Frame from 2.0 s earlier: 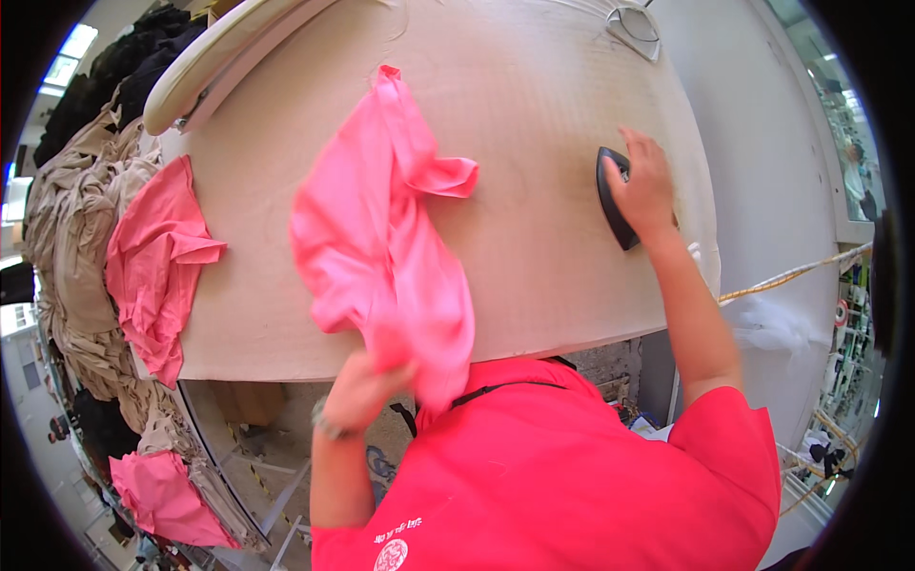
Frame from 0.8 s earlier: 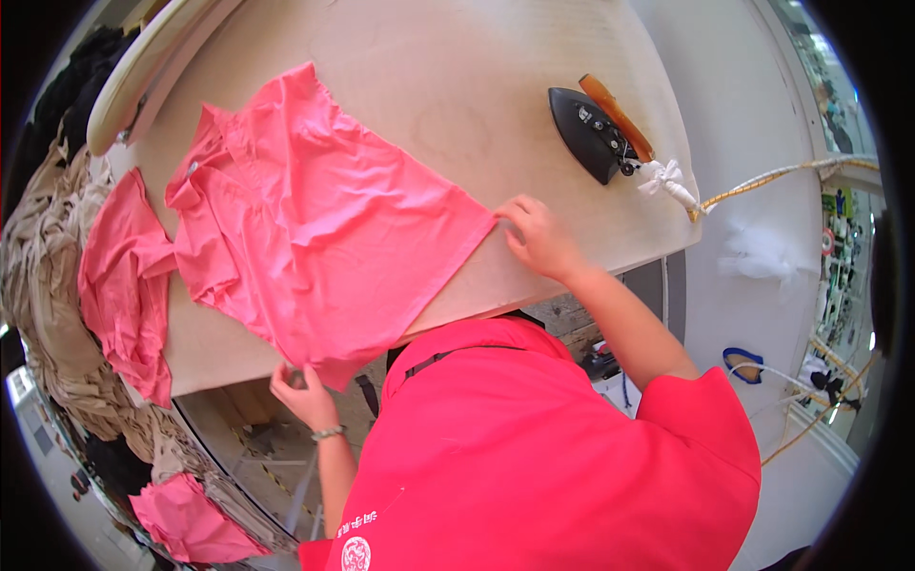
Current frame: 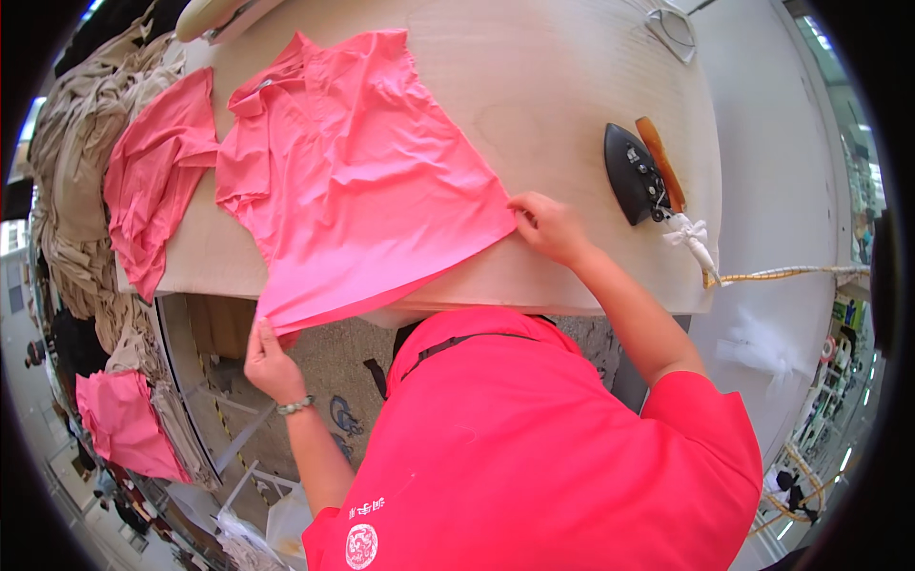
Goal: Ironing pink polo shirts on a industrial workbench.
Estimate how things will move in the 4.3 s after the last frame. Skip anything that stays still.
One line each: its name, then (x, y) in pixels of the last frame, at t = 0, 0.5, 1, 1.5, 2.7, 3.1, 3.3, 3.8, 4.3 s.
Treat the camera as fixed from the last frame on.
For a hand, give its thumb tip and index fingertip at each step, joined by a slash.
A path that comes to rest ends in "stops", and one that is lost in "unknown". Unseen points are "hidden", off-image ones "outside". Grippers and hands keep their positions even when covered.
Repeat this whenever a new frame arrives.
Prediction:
pink polo shirt: (350, 183) (354, 176) (324, 175) (350, 255) (381, 197) (377, 172) (276, 166) (156, 87) (299, 95)
left hand: (261, 321)/(260, 312) (257, 293)/(253, 285) (232, 307)/(234, 303) (116, 288)/(112, 279) (94, 261)/(92, 263) (90, 263)/(91, 260) (104, 252)/(112, 244) (29, 288)/(27, 278) (371, 276)/(363, 264)
right hand: (519, 220)/(512, 210) (506, 199)/(502, 191) (568, 104)/(560, 90) (766, 189)/(794, 192) (702, 125)/(707, 96) (735, 72)/(729, 60) (748, 17)/(737, 14) unknown

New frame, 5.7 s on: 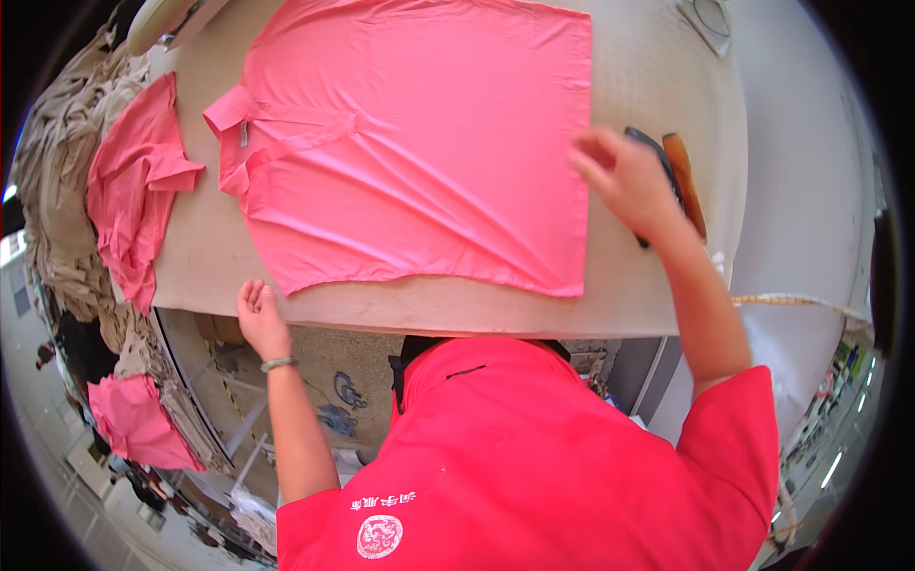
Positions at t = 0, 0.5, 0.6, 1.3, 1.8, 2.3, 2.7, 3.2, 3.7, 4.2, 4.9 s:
pink polo shirt: (417, 147) (406, 161) (404, 163) (423, 168) (428, 175) (426, 181) (432, 174) (419, 151) (367, 163) (328, 186) (327, 184)
left hand: (271, 281)/(258, 276) (281, 273)/(280, 292) (281, 270)/(281, 290) (383, 264)/(380, 251) (385, 263)/(382, 272) (381, 278)/(374, 289) (385, 283)/(374, 294) (330, 259)/(315, 249) (287, 280)/(285, 291) (298, 288)/(294, 284) (299, 290)/(299, 288)
right hand: (576, 156)/(584, 141) (579, 270)/(580, 283) (578, 269)/(580, 282) (574, 273)/(570, 281) (567, 275)/(566, 287) (560, 282)/(564, 287) (562, 287)/(573, 293) (461, 195)/(476, 147) (442, 146)/(449, 109) (255, 171)/(266, 162) (254, 184)/(258, 173)

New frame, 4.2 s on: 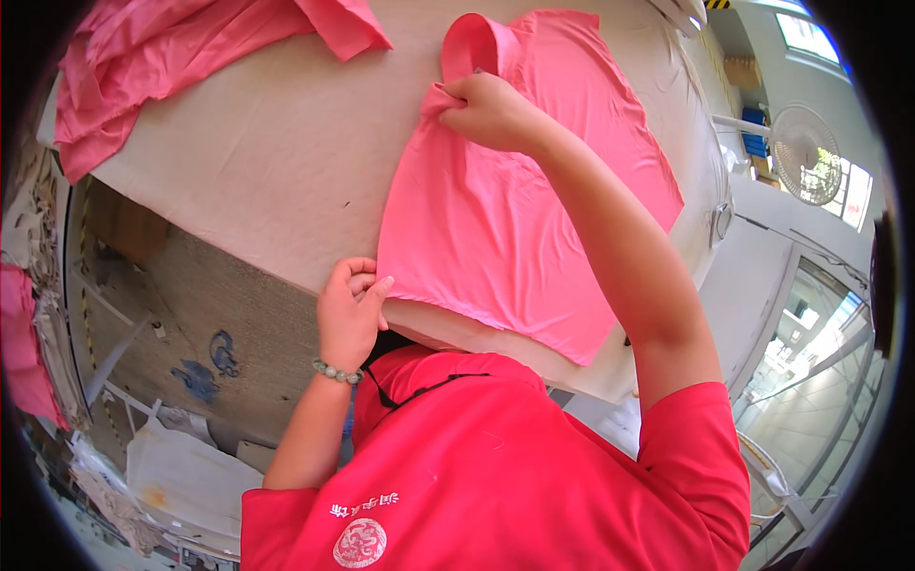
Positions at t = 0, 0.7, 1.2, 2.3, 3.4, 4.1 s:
pink polo shirt: (515, 207) (515, 206) (515, 212) (534, 186) (553, 196) (541, 199)
left hand: (391, 279)/(375, 267) (387, 280)/(375, 274) (388, 280)/(385, 283) (473, 34)/outside (558, 165)/(585, 158) (500, 227)/(536, 181)
right hand: (439, 116)/(446, 114) (418, 126)/(427, 116) (414, 126)/(440, 123) (604, 221)/(637, 211) (626, 196)/(657, 192) (570, 272)/(603, 247)

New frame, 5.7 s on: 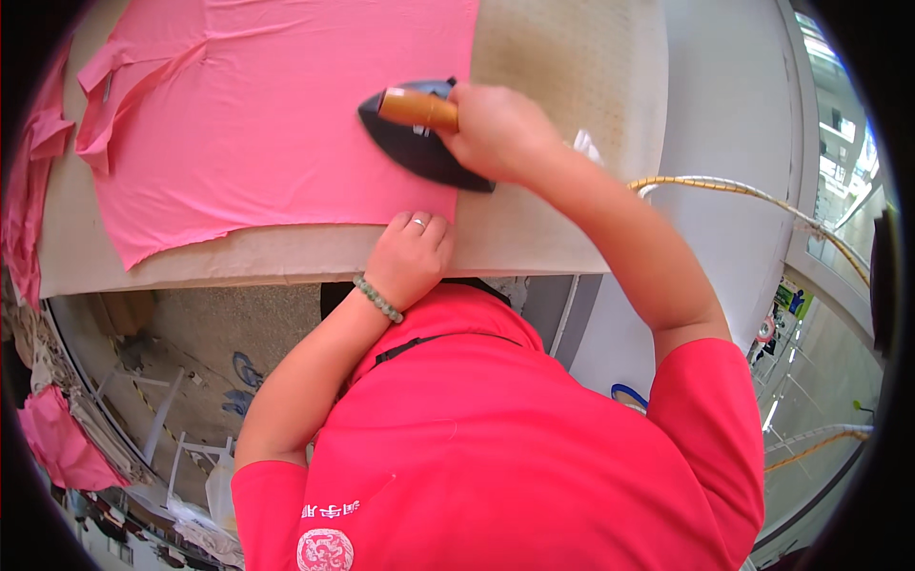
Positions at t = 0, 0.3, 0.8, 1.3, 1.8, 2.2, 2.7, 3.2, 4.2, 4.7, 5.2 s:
pink polo shirt: (286, 107) (279, 102) (271, 103) (271, 118) (289, 122) (299, 123) (274, 110) (261, 116) (231, 132) (262, 109) (244, 115)
black steam iron with wooden handle: (425, 131) (415, 183) (417, 183) (425, 196) (392, 208) (339, 208) (280, 213) (288, 216) stops
left hand: (436, 246)/(442, 233) (306, 266)/(306, 252) (232, 232)/(226, 222) (227, 220)/(237, 229) (254, 232)/(253, 246) (276, 243)/(271, 256) (269, 250)/(269, 254) (155, 254)/(152, 256) (281, 259)/(278, 247) (154, 253)/(146, 254) (148, 257)/(142, 236)
right hand: (448, 117)/(464, 116) (428, 199)/(445, 173) (405, 208)/(440, 141) (423, 223)/(445, 158) (395, 233)/(413, 188) (335, 227)/(357, 156) (281, 218)/(296, 171) (297, 231)/(298, 173) (283, 217)/(288, 159) (297, 232)/(284, 174) (297, 230)/(292, 176)

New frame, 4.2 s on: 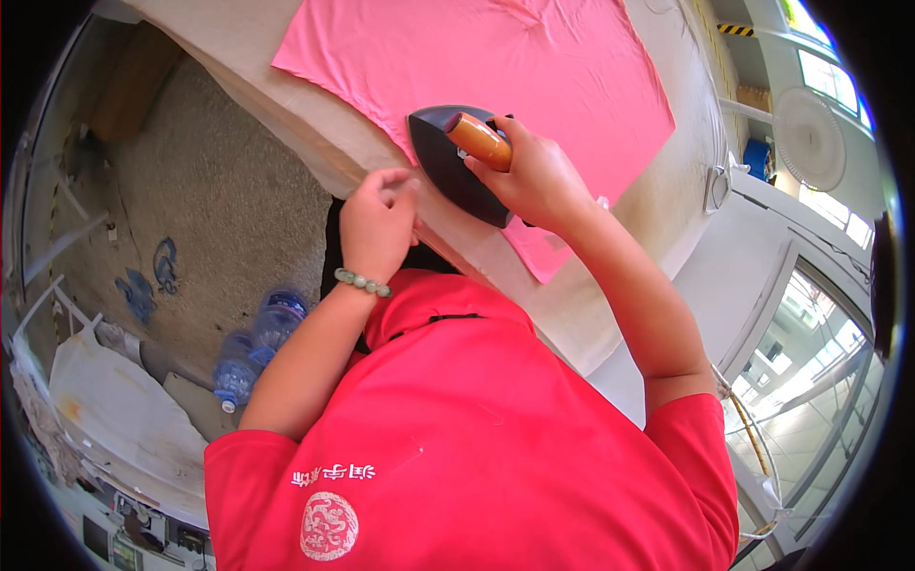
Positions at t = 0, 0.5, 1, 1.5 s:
left hand: (411, 185)/(403, 173) (285, 67)/(269, 59) (293, 63)/(305, 42) (300, 50)/(301, 45)

